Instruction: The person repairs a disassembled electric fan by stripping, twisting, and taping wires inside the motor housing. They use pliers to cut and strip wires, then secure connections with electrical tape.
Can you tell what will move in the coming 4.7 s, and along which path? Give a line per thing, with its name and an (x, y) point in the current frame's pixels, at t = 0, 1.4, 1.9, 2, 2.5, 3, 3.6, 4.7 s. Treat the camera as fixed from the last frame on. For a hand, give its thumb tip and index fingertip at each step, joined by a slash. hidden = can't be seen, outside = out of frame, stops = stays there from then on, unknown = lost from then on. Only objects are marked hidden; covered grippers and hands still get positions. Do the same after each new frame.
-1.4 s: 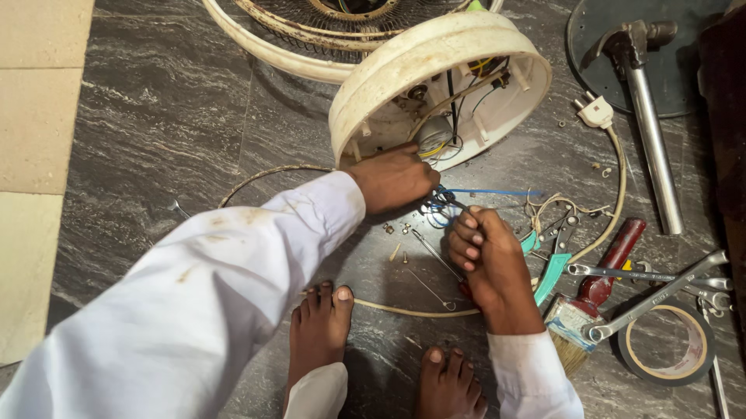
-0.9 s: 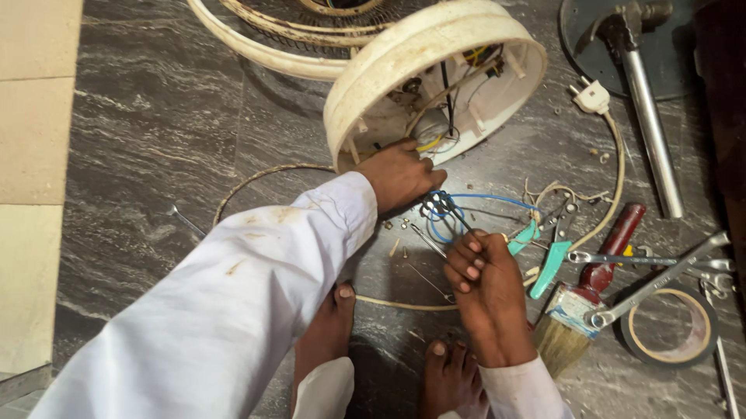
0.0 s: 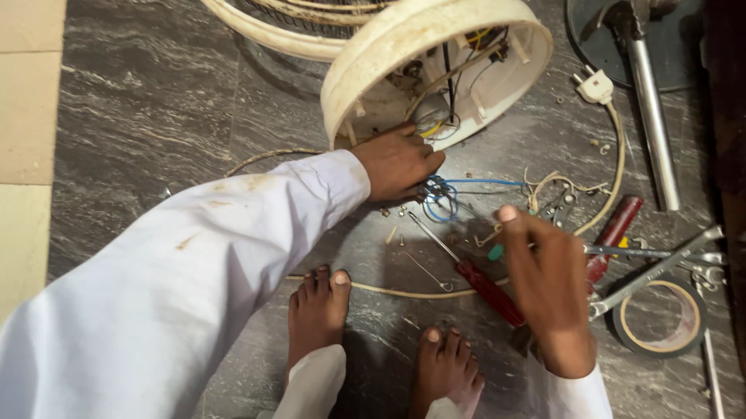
blue wire with small black capacitor: (449, 193) (491, 222) (521, 179) (501, 198) (444, 204) (442, 210) (451, 214) (458, 213)
left hand: (416, 188)/(425, 166) (442, 192)/(432, 178) (427, 188)/(440, 154) (425, 174)/(448, 149) (433, 189)/(443, 180) (423, 191)/(418, 178) (422, 184)/(418, 168) (438, 211)/(453, 190)
right hand: (509, 216)/(501, 217) (545, 260)/(559, 284) (612, 204)/(612, 193) (584, 205)/(594, 175) (446, 199)/(435, 204) (456, 222)/(440, 220) (470, 237)/(454, 229) (471, 225)/(456, 228)

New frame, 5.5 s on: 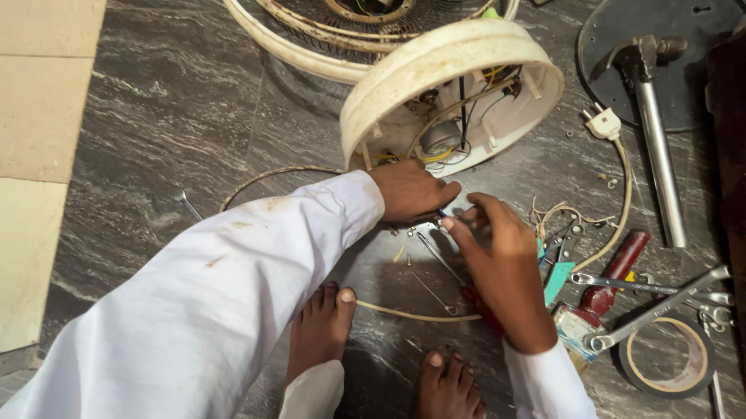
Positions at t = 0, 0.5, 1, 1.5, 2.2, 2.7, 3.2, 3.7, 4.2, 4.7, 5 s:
blue wire with small black capacitor: (443, 219) (464, 230) (447, 235) (470, 211) (435, 253) (431, 250) (428, 250) (429, 251) (427, 253) (413, 251) (415, 251)
left hand: (436, 207)/(441, 190) (435, 209)/(437, 197) (406, 218)/(434, 187) (445, 191)/(444, 176) (420, 228)/(439, 217) (429, 211)/(429, 206) (430, 195)/(434, 191) (434, 191)/(435, 195) (436, 191)/(435, 195) (430, 183)/(428, 189) (431, 184)/(431, 188)
right hand: (451, 223)/(469, 201) (465, 214)/(466, 196) (444, 216)/(440, 215) (468, 197)/(468, 179) (478, 202)/(479, 179) (450, 210)/(449, 204) (454, 216)/(454, 202) (454, 189)/(455, 183) (461, 188)/(462, 178) (459, 184)/(452, 177) (451, 178)/(450, 171)

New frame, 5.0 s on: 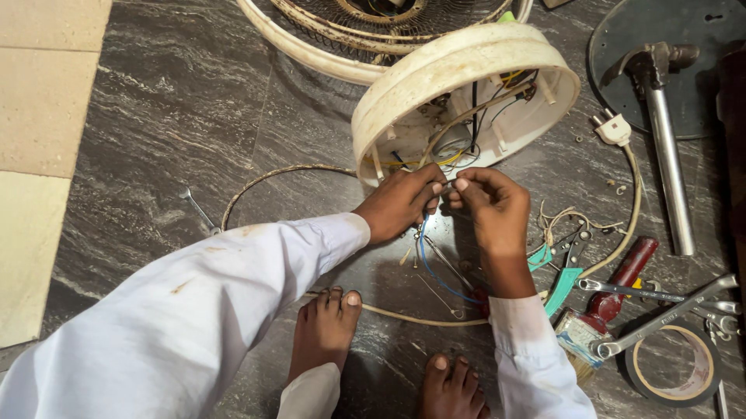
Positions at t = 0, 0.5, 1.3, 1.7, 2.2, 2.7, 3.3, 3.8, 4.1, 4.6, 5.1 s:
grey wire lead with black sleeve: (473, 139) (473, 139) (473, 139) (473, 139) (473, 139) (473, 139) (473, 139) (473, 145) (471, 160) (494, 171) (492, 174)
left hand: (441, 187)/(440, 191) (443, 185)/(440, 187) (443, 190)/(444, 177) (446, 190)/(438, 186) (444, 187)/(439, 185) (444, 187)/(441, 184) (439, 193)/(438, 193) (436, 203)/(442, 191) (435, 204)/(441, 195) (438, 201)/(442, 193) (441, 201)/(444, 188)
right hand: (460, 181)/(459, 174) (458, 191)/(462, 186) (450, 207)/(447, 201) (454, 197)/(456, 199) (469, 198)/(459, 195) (455, 195)/(448, 195) (474, 180)/(471, 167) (461, 168)/(473, 152) (468, 171)/(475, 173) (499, 186)/(498, 188) (498, 202)/(514, 178)

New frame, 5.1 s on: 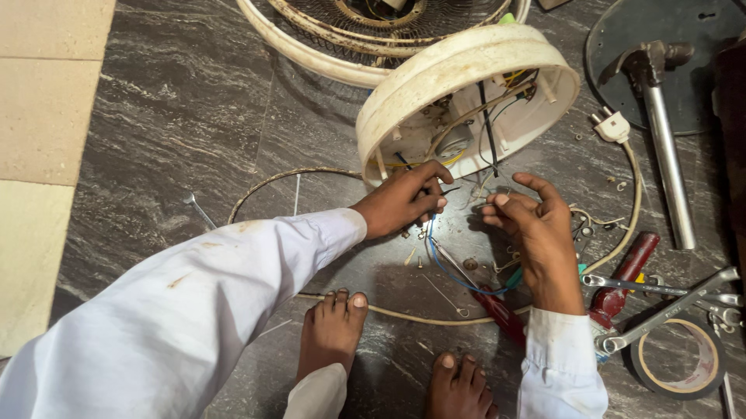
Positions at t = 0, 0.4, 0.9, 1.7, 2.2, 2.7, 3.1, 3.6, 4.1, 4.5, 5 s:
teal-handled wire stripper pliers: (571, 263) (571, 263) (571, 263) (571, 263) (571, 263) (571, 263) (571, 263) (571, 263) (556, 253) (586, 232) (607, 188)
blue wire with small black capacitor: (441, 254) (438, 258) (427, 264) (489, 275) stops
grey wire lead with black sleeve: (495, 172) (502, 170) (493, 175) (500, 179) (508, 164) (524, 183) (496, 126) (501, 192) (479, 132) (521, 191) (478, 141)
left hand: (446, 200)/(448, 187) (449, 198)/(445, 195) (448, 195)/(442, 204) (460, 194)/(488, 168) (496, 178)/(491, 173) (506, 174)/(516, 149) (516, 168)/(518, 151) (529, 144)/(528, 138) (556, 174)/(543, 157) (556, 214)/(566, 193) (566, 160)/(567, 171)
right hand: (501, 199)/(516, 176) (499, 196)/(507, 166) (497, 202)/(503, 169) (507, 207)/(510, 177) (537, 204)/(548, 177) (538, 201)/(537, 183) (528, 186)/(547, 166) (498, 201)/(506, 186) (547, 257)/(586, 241) (584, 238)/(596, 236) (584, 203)/(596, 185)

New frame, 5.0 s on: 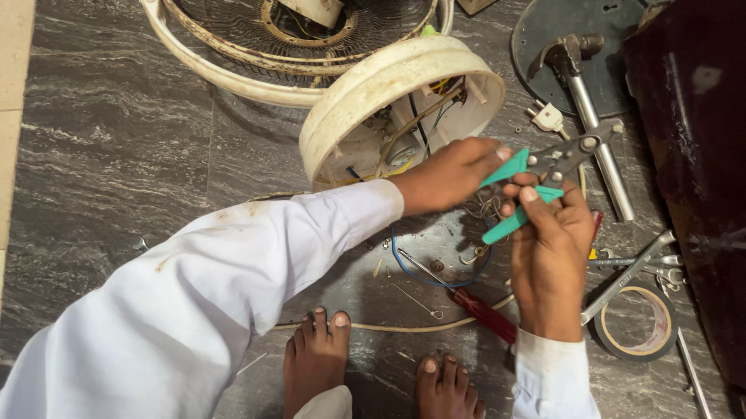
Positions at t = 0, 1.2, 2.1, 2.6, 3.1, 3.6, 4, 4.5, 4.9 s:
teal-handled wire stripper pliers: (545, 177) (543, 177) (525, 204) (521, 205) (500, 210) (505, 212) (544, 216) (550, 224) (513, 209)
grey wire lead with black sleeve: (425, 145) (429, 120) (428, 148) (431, 148) (427, 142) (428, 146) (429, 150) (423, 132) (430, 149)
left hand: (509, 154)/(513, 164) (472, 138)/(459, 134) (494, 158)/(491, 175) (513, 157)/(524, 158) (500, 148)/(505, 151) (501, 160)/(502, 165) (506, 158)/(502, 166) (492, 126)/(498, 135) (515, 154)/(520, 155)
right hand: (530, 192)/(538, 173) (497, 192)/(536, 135) (492, 204)/(505, 193) (493, 214)/(505, 181) (492, 228)/(501, 214) (488, 237)/(500, 186) (515, 237)/(545, 152) (495, 239)/(529, 191) (488, 224)/(499, 172)

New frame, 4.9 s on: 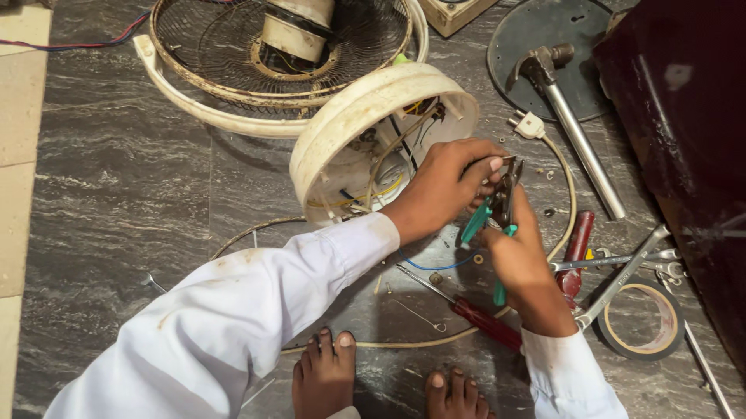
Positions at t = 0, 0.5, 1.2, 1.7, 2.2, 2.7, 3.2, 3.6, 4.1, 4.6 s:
teal-handled wire stripper pliers: (499, 214) (502, 218) (508, 215) (511, 222) (490, 208) (491, 215) (503, 218) (489, 200) (473, 195) (479, 194)
left hand: (497, 161)/(503, 162) (496, 164)/(499, 168) (497, 174)/(504, 167) (496, 177)/(504, 175) (481, 172)/(493, 165) (471, 180)/(480, 172) (464, 182)/(470, 181) (453, 175)/(461, 170) (445, 169)/(454, 160) (462, 172)/(464, 164)
right hand: (481, 232)/(486, 180) (492, 234)/(485, 193) (496, 235)/(488, 192) (494, 253)/(487, 205) (491, 222)/(503, 209) (478, 233)/(486, 181) (484, 235)/(493, 190) (489, 228)/(473, 171) (478, 216)/(461, 181) (481, 208)/(473, 188)

